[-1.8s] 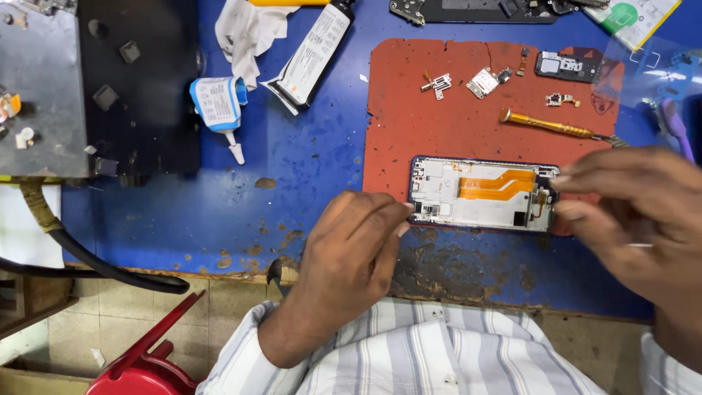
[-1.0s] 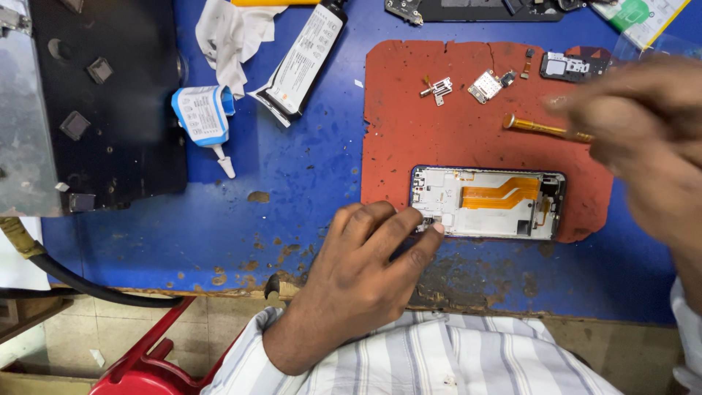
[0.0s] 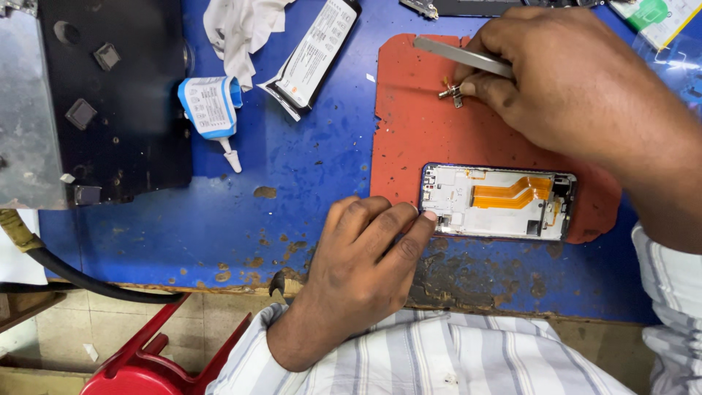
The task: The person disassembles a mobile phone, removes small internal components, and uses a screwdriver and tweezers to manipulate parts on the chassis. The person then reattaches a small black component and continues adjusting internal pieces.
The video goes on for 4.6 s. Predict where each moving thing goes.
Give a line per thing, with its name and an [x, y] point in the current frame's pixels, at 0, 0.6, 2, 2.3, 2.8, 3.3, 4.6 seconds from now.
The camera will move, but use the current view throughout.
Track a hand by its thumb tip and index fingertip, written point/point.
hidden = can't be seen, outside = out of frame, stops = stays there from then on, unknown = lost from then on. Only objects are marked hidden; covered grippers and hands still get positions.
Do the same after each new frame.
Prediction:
metal tweezers: [469, 58] [475, 87] [529, 44] [540, 87] [558, 103] [499, 186] [520, 193]
small L-shaped metal bracket: [457, 98] [456, 102] [471, 115] [458, 156] [474, 162] hidden [397, 160]
small metal component with orange flex tab: [450, 92] [450, 92] [475, 105] [465, 144] [472, 154] [447, 208] hidden
left hand: [410, 244]/[429, 215] [411, 243]/[427, 215] [407, 238]/[421, 209] [433, 206]/[423, 191] [423, 183]/[419, 185] [394, 176]/[383, 169] [407, 238]/[422, 207]
right hand: [471, 90]/[489, 61] [479, 112]/[484, 86] [494, 115]/[495, 102] [485, 164]/[482, 142] [493, 176]/[489, 156] [480, 210]/[470, 194] [502, 199]/[481, 172]

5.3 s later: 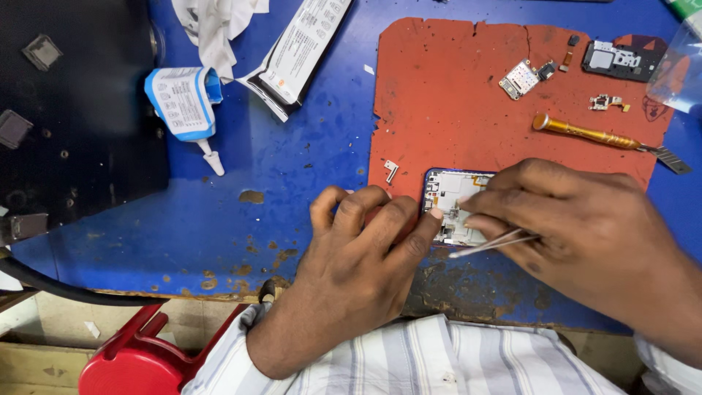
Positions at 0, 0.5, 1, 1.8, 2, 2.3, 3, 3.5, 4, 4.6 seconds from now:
metal tweezers: [496, 244] [471, 239] [459, 244] [646, 205] [629, 208] [612, 209] [589, 227] [604, 235] [645, 263] [600, 319]
small L-shaped metal bracket: [391, 170] [391, 170] [391, 170] [391, 170] [391, 170] [391, 170] [432, 207] [468, 238] [474, 232] [467, 237]
small metal component with orange flex tab: [455, 208] [445, 204] [447, 182] [451, 144] stops
left hand: [410, 250]/[433, 214] [384, 240]/[400, 210] [380, 209]/[385, 170] [370, 213]/[404, 190] [383, 215]/[415, 195] [385, 184]/[399, 163] [386, 195]/[406, 186] [426, 256]/[458, 255] [474, 242]/[472, 228] [453, 240]/[444, 218]
right hand: [477, 233]/[473, 206] [464, 238]/[455, 199] [470, 226]/[466, 202] [542, 153]/[552, 128] [542, 159]/[551, 139] [534, 166]/[543, 152] [530, 178]/[523, 157] [494, 237]/[480, 218] [513, 252]/[514, 236] [506, 260]/[498, 232]

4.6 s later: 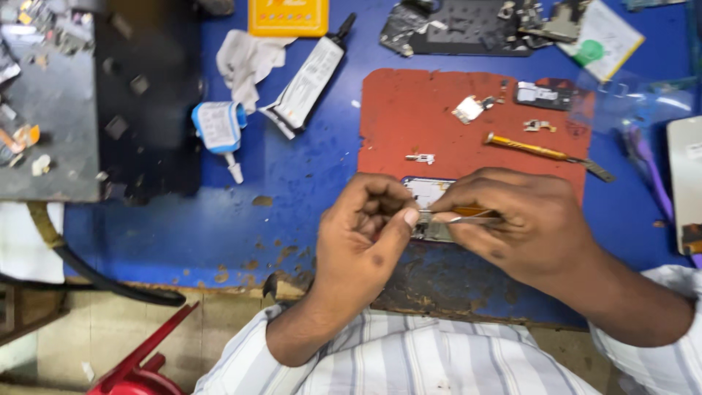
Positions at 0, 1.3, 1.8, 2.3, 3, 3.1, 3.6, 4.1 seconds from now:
metal tweezers: [477, 219] [435, 218] [578, 160] [581, 177] [585, 203] stops
gold precision screwdriver: [532, 148] [532, 148] [532, 148] [532, 148] [532, 148] [532, 148] [525, 154] [522, 174]
small L-shaped metal bracket: [424, 215] [412, 228] [417, 226] stops
left hand: [409, 210]/[402, 194] [372, 250]/[386, 225] [378, 244]/[396, 214] [382, 233]/[404, 203] [403, 185]/[433, 157] [411, 161]/[446, 131] [420, 74]/[444, 56] [399, 81]/[421, 55]
right hand: [450, 226]/[441, 202] [437, 227]/[421, 208] [513, 168]/[513, 172] [644, 187]/[646, 171] [575, 167]/[578, 137] [581, 159]/[586, 132] [580, 170]/[580, 144] [572, 177]/[572, 150]

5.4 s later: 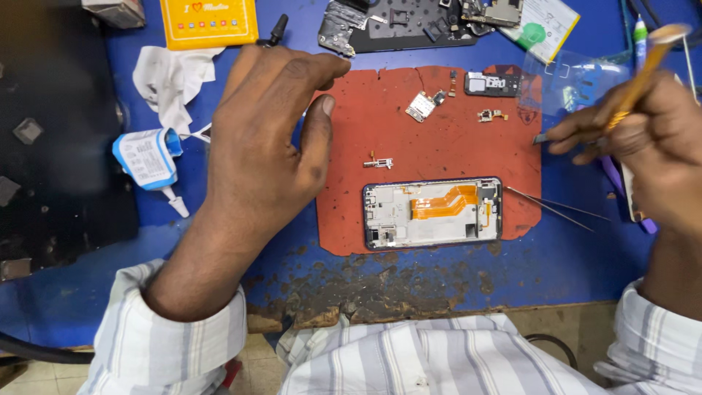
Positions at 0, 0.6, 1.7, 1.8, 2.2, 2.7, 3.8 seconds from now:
gold precision screwdriver: [638, 83] [576, 46] [520, 131] [519, 136] [520, 153] [501, 180] [515, 180]
left hand: [322, 101]/[333, 75] [297, 101]/[306, 73] [404, 185]/[396, 162] [409, 186]/[399, 167] [407, 182]/[399, 169] [409, 182]/[404, 171] [414, 185]/[404, 171]
right hand: [618, 116]/[602, 117] [522, 99]/[550, 62] [478, 143]/[544, 108] [481, 152]/[546, 118] [481, 168]/[542, 147] [476, 185]/[553, 170] [488, 186]/[568, 161]

